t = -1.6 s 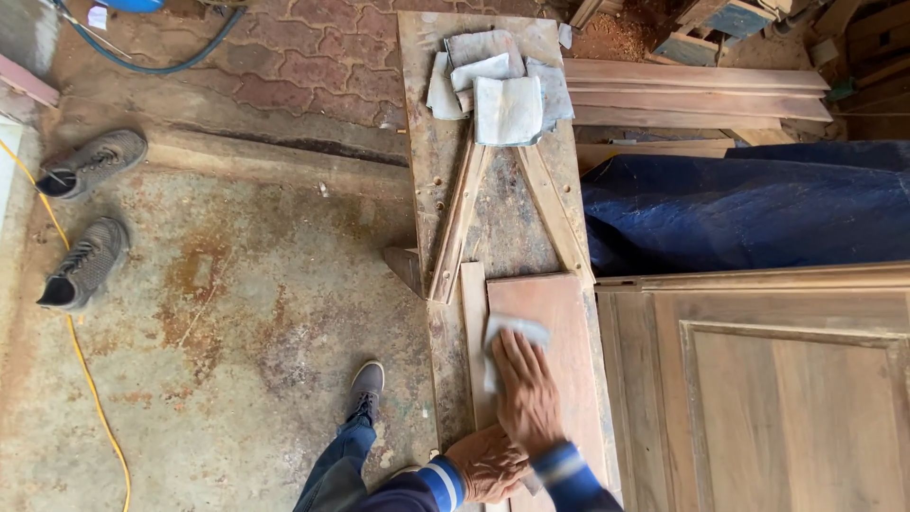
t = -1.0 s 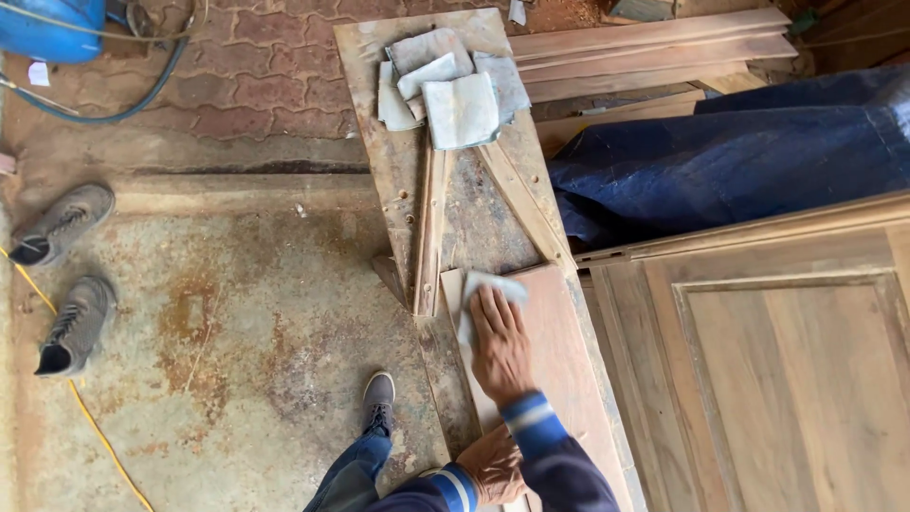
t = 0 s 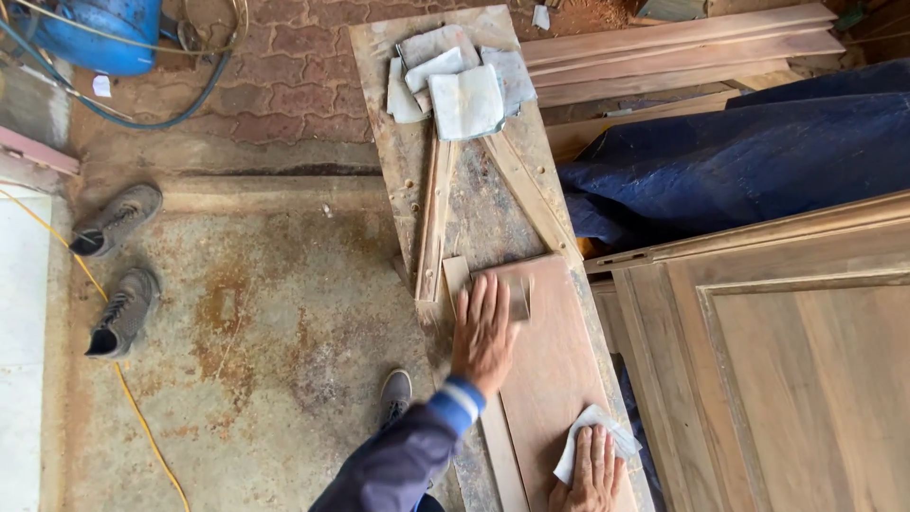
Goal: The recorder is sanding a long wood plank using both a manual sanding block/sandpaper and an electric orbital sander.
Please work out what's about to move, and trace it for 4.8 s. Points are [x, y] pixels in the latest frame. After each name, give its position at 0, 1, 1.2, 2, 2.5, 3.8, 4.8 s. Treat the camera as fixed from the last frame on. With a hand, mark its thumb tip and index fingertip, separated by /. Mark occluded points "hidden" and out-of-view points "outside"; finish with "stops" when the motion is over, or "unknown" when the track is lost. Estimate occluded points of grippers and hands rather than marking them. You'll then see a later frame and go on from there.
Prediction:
white-grey sandpaper sheet: [594, 438] [601, 443] [603, 439] [569, 337] [539, 298] [536, 316] hidden
folded brown sandpaper: [505, 297] [497, 280] [539, 345] [519, 395] [519, 397] [514, 402] [511, 364]
left hand: [518, 327]/[502, 284] [524, 314]/[508, 272] [533, 352]/[534, 318] [516, 428]/[529, 381] [518, 429]/[533, 385] [521, 431]/[536, 390] [498, 390]/[521, 348]
right hand: [572, 472]/[588, 434] [577, 477]/[595, 436] [578, 472]/[596, 434] [558, 378]/[554, 331] [529, 332]/[527, 297] [523, 339]/[522, 303] unknown

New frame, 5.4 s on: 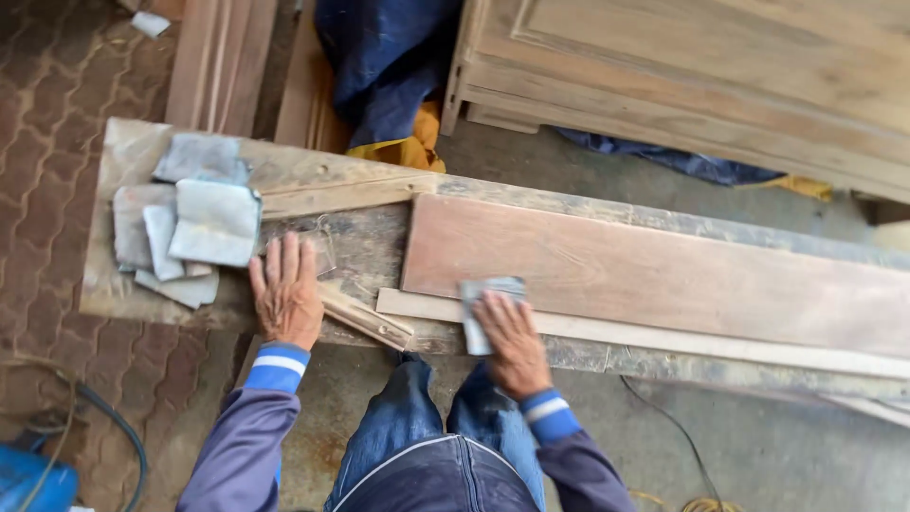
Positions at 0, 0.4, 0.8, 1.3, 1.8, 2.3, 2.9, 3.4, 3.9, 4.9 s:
long reddish wood plank: [668, 280] [668, 280] [668, 280] [668, 280] [677, 297] [750, 320] [748, 344] [689, 337] [670, 342] [735, 343]
white-grey sandpaper sheet: [491, 306] [516, 305] [248, 212] [241, 260] stops
folded brown sandpaper: [306, 256] [272, 266] [231, 367] [425, 322] [659, 414] [714, 359] [706, 344] [632, 318] [433, 290] [580, 336]
left hand: [308, 277]/[304, 243] [275, 294]/[264, 269] [231, 378]/[241, 383] [402, 329]/[418, 318] [397, 251]/[392, 229] [343, 248]/[358, 263] [336, 250]/[368, 278] [370, 243]/[391, 261] [392, 253]/[386, 246] [336, 253]/[349, 258]
right hand: [504, 346]/[476, 302] [512, 335]/[510, 309] [263, 282]/[239, 223] [422, 386]/[446, 326] [661, 426]/[660, 405] [727, 369]/[753, 340] [675, 385]/[723, 336] [632, 331]/[631, 308] [456, 318]/[426, 284] [588, 348]/[590, 322]

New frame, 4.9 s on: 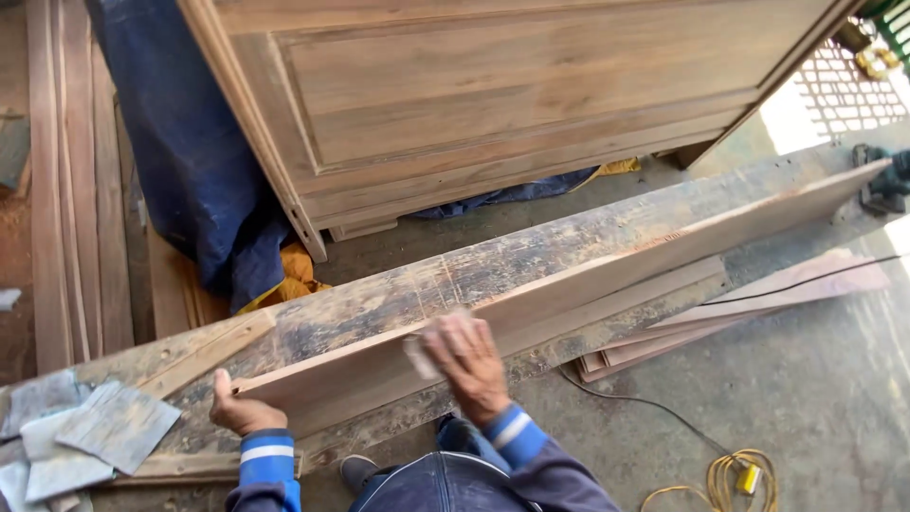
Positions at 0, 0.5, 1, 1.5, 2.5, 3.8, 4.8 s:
long reddish wood plank: [569, 296] [603, 288] [592, 296] [591, 272] [453, 358] [450, 345] [436, 352]
folded brown sandpaper: [434, 346] [559, 284] [637, 258] [565, 249] [406, 425] [326, 450] [331, 453]
left hand: [218, 370]/[236, 369] [212, 378]/[207, 395] [183, 427]/[180, 422] [233, 413]/[236, 430] [288, 394]/[240, 398] [283, 392]/[252, 403] [281, 394]/[241, 397]
right hand: [452, 352]/[429, 331] [541, 305]/[547, 276] [611, 272]/[622, 246] [555, 267]/[558, 243] [428, 439]/[390, 436] [345, 467]/[303, 463] [353, 471]/[309, 467]

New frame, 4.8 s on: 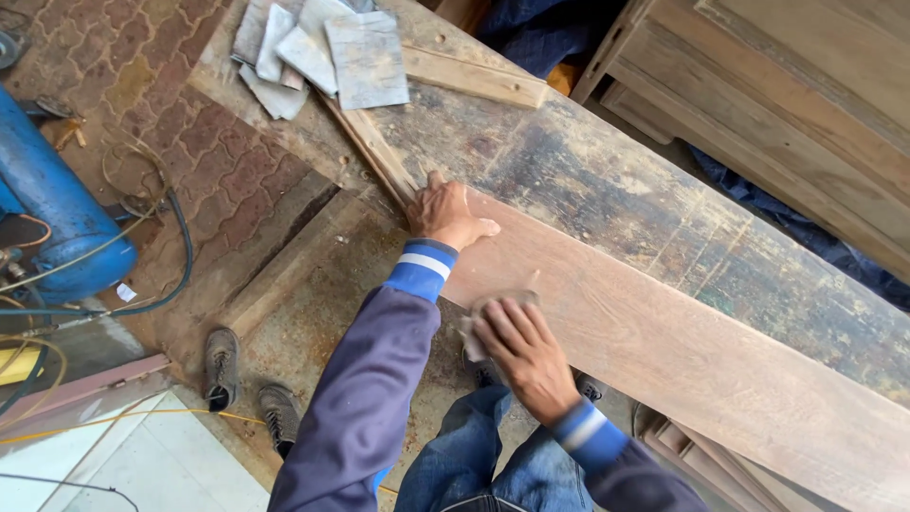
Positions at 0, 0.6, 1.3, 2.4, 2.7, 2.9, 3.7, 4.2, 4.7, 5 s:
long reddish wood plank: [690, 358] [735, 389] [813, 428] [794, 429] [807, 420] [804, 429] [820, 430] [832, 433] [798, 395] [903, 442]
folded brown sandpaper: [493, 321] [614, 387] [691, 434] outside [804, 426] outside [750, 466] [723, 455] outside outside
left hand: [495, 230]/[463, 199] [515, 240]/[494, 204] [636, 299]/[617, 248] [664, 333]/[651, 289] [658, 330]/[647, 287] [654, 329]/[643, 285] [680, 336]/[668, 292] [684, 335]/[673, 291] [680, 313]/[666, 277] [865, 426]/[878, 371]
right hand: [493, 353]/[471, 313] [611, 418]/[588, 380] [698, 467]/[684, 428] [908, 444]/outside [788, 446]/[824, 421] outside [748, 479]/[781, 468] [711, 467]/[742, 455] outside outside

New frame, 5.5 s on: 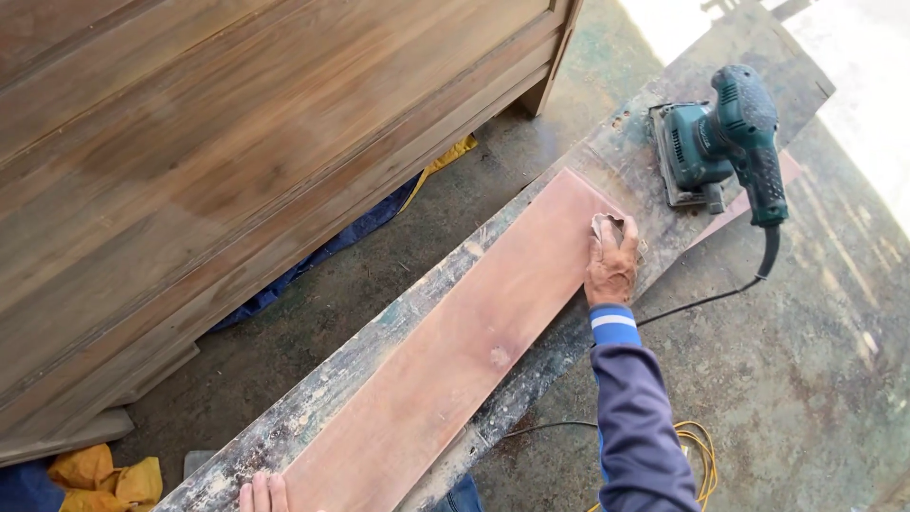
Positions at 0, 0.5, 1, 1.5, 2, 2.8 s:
long reddish wood plank: [377, 430] [415, 400] [382, 425] [348, 462] [341, 479] [325, 501]
folded brown sandpaper: [611, 230] [586, 198] [511, 238] [415, 394] [394, 482] [515, 295]
right hand: [592, 239]/[597, 223] [561, 212]/[567, 196] [498, 254]/[497, 229] [417, 403]/[411, 379] [405, 490]/[384, 466] [490, 319]/[494, 305]

